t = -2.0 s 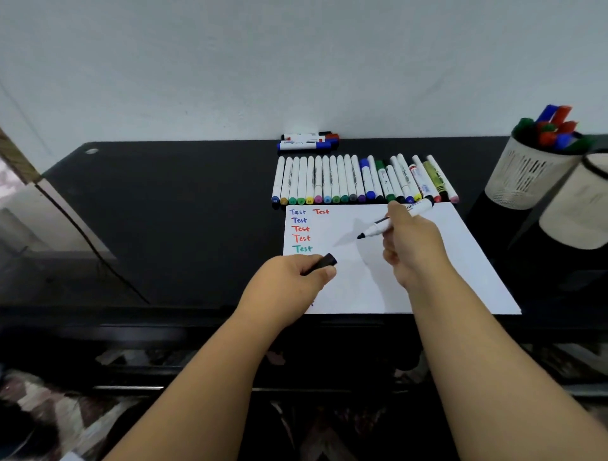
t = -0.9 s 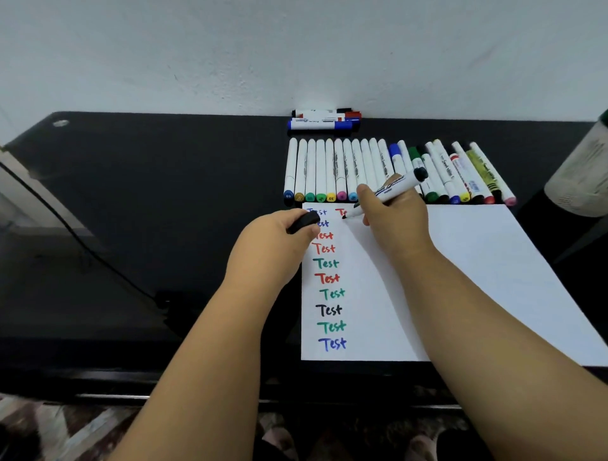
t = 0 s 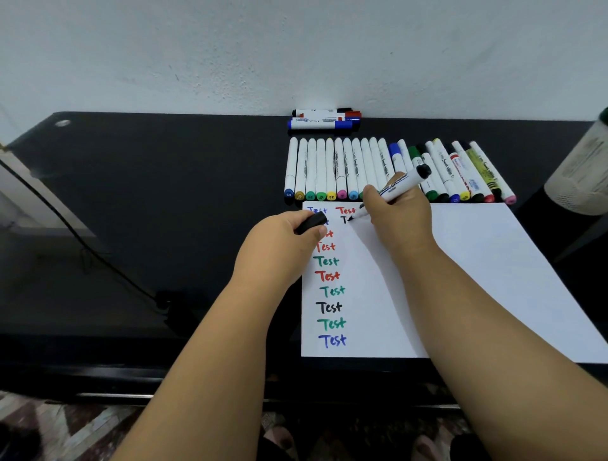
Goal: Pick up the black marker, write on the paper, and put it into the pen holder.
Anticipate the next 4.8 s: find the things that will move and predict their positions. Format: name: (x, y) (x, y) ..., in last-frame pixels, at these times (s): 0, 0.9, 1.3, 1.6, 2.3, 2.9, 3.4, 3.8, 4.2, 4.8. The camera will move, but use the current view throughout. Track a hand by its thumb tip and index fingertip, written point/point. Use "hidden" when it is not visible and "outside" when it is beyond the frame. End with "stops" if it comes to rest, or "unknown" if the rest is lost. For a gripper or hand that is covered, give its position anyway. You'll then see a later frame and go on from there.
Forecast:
black whiteboard marker: (390, 193) (399, 192) (406, 189) (393, 188) (375, 196) (371, 192) (365, 182) (366, 198) (459, 211) outside
black marker cap: (312, 222) (312, 223) (314, 226) (322, 224) (326, 216) (324, 211) (318, 201) (320, 214) (409, 212) outside
left hand: (321, 219)/(314, 202) (323, 220)/(318, 206) (325, 224)/(321, 207) (337, 224)/(333, 205) (327, 209)/(332, 191) (326, 213)/(332, 203) (320, 201)/(322, 187) (326, 216)/(322, 199) (405, 213)/(389, 188) (470, 179)/(447, 159)
right hand: (369, 185)/(376, 202) (381, 187)/(391, 198) (382, 182)/(390, 193) (366, 177)/(387, 195) (347, 195)/(356, 197) (352, 183)/(350, 196) (348, 171)/(346, 194) (382, 177)/(403, 165) (444, 206)/(436, 192) outside

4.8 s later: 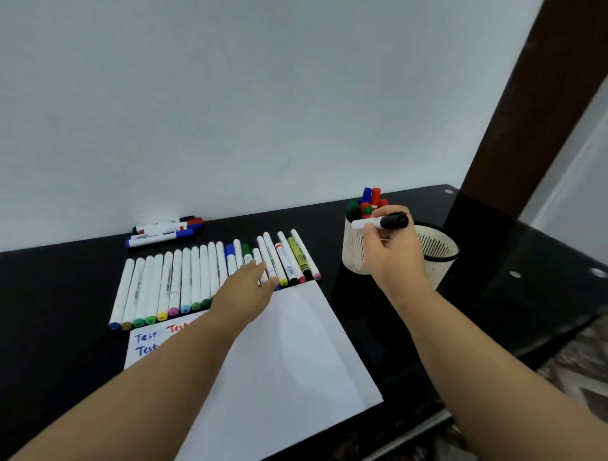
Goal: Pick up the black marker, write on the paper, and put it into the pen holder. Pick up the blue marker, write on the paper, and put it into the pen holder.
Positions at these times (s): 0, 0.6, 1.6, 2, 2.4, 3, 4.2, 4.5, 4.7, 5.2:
black whiteboard marker: (376, 223) (380, 209) (368, 217) (366, 216) (363, 215) hidden hidden hidden hidden hidden
black marker cap: (394, 221) (383, 206) hidden hidden (365, 219) hidden hidden hidden hidden hidden
blue whiteboard marker: (158, 239) (158, 239) (158, 239) (158, 239) (158, 239) (158, 239) (180, 234) (179, 282) (185, 317) (216, 351)
blue whiteboard marker cap: (185, 233) (185, 233) (185, 233) (185, 233) (185, 233) (185, 233) (198, 266) (178, 328) (180, 369) (188, 397)
left hand: (275, 274)/(262, 257) (273, 273)/(261, 252) (273, 274)/(260, 254) (264, 275)/(252, 255) (203, 267)/(197, 247) (170, 277)/(160, 253) (171, 281)/(167, 261) (168, 318)/(188, 327) (174, 362)/(190, 366) (195, 394)/(197, 385)
right hand: (370, 220)/(374, 215) (370, 210)/(374, 206) (359, 212)/(367, 214) (339, 209)/(345, 214) (251, 219)/(258, 225) (179, 230)/(164, 225) (173, 231)/(172, 226) (175, 278)/(179, 276) (180, 305)/(188, 314) (199, 330)/(209, 359)

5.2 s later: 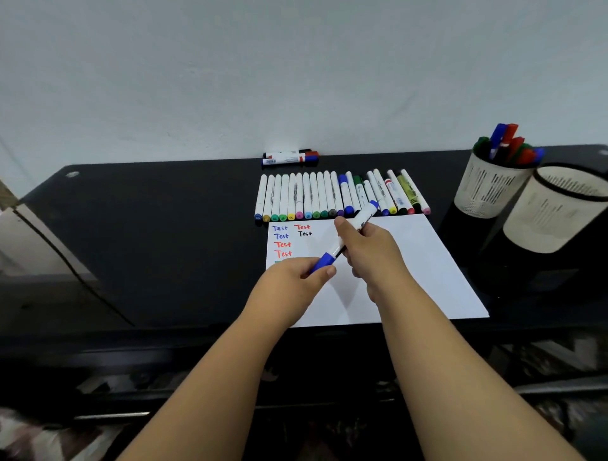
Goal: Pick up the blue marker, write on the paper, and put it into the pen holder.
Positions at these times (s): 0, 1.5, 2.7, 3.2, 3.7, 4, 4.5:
blue whiteboard marker: (349, 233) (320, 235) (342, 215) (334, 218) stops
blue whiteboard marker cap: (322, 264) (298, 263) (267, 249) (276, 237) stops
left hand: (332, 258)/(327, 259) (301, 259)/(304, 279) (274, 244)/(271, 244) (282, 232)/(271, 221) stops
right hand: (337, 215)/(341, 240) (312, 224)/(313, 241) (326, 203)/(324, 212) (314, 211)/(325, 222) (315, 216)/(327, 224) (317, 219)/(330, 225) (322, 219)/(334, 225)

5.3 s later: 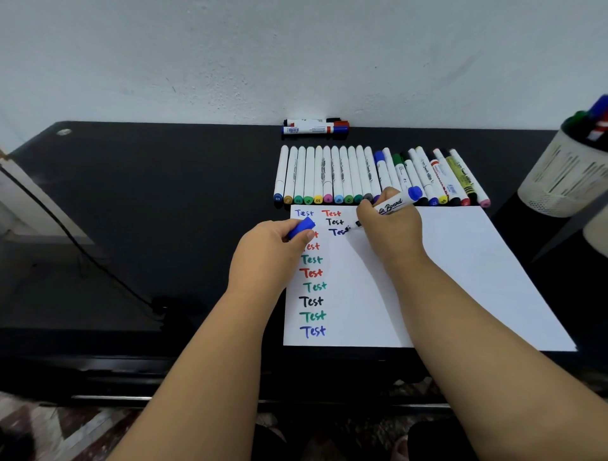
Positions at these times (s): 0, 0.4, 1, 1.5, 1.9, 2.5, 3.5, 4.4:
blue whiteboard marker: (385, 209) (401, 195) (382, 199) (368, 200) (357, 206) (364, 202) outside outside
blue whiteboard marker cap: (301, 228) (314, 235) (335, 233) (325, 231) (317, 235) (328, 231) outside outside
left hand: (311, 224)/(297, 210) (323, 231)/(311, 216) (343, 232)/(333, 215) (334, 225)/(325, 209) (323, 229)/(315, 216) (337, 226)/(328, 219) (477, 191)/(449, 183) (453, 201)/(433, 169)
right hand: (368, 202)/(379, 212) (375, 188)/(396, 195) (347, 195)/(373, 205) (362, 181)/(367, 201) (348, 195)/(351, 212) (360, 178)/(365, 201) (604, 153)/(597, 133) outside

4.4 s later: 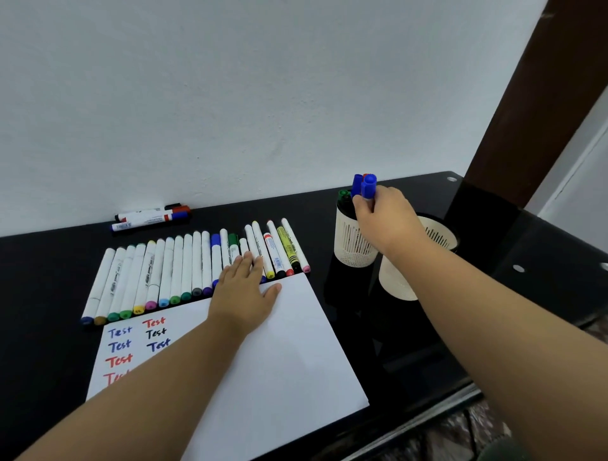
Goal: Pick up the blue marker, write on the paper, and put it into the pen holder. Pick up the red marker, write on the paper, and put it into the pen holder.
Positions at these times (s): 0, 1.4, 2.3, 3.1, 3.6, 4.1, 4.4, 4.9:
blue whiteboard marker cap: (369, 186) (357, 195) hidden hidden hidden hidden hidden hidden
blue marker with red 500 label: (149, 221) (149, 221) (149, 221) (162, 228) (155, 233) (170, 324) (177, 368) (173, 361)
blue cap of 500 marker: (180, 216) (180, 216) (180, 216) (182, 243) (184, 268) (145, 386) (130, 423) (126, 417)
left hand: (276, 276)/(257, 247) (276, 276)/(256, 247) (155, 268)/(144, 242) (145, 276)/(137, 248) (142, 279)/(135, 256) (141, 397)/(154, 399) (136, 424)/(141, 387) (128, 419)/(129, 390)
right hand: (357, 193)/(363, 206) (358, 202)/(366, 204) (183, 225)/(195, 228) (159, 227)/(163, 221) (135, 224)/(144, 221) (173, 311)/(160, 315) (168, 352)/(163, 371) (150, 345)/(147, 376)

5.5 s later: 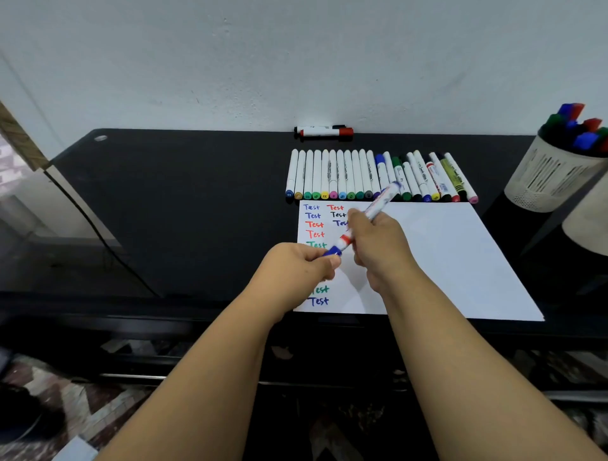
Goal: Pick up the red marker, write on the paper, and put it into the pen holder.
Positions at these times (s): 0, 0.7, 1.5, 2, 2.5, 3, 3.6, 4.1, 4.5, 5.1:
blue marker with red 500 label: (368, 216) (391, 197) (374, 202) (384, 200) (383, 203) (389, 201) (397, 194) (380, 197) (373, 199) (371, 203)
blue cap of 500 marker: (331, 254) (306, 216) (303, 222) (306, 222) (307, 223) (308, 224) (314, 225) (330, 227) (325, 224) (325, 224)
left hand: (336, 256)/(337, 261) (313, 212)/(311, 214) (309, 218)/(304, 214) (314, 217)/(307, 209) (315, 218)/(308, 210) (315, 220)/(309, 213) (323, 224)/(315, 213) (340, 230)/(336, 212) (336, 226)/(327, 209) (332, 222)/(329, 212)
right hand: (360, 205)/(356, 221) (363, 187)/(371, 196) (351, 199)/(359, 210) (361, 197)/(368, 207) (360, 200)/(367, 211) (366, 199)/(372, 210) (375, 191)/(377, 195) (352, 192)/(353, 198) (361, 192)/(353, 199) (355, 199)/(355, 206)

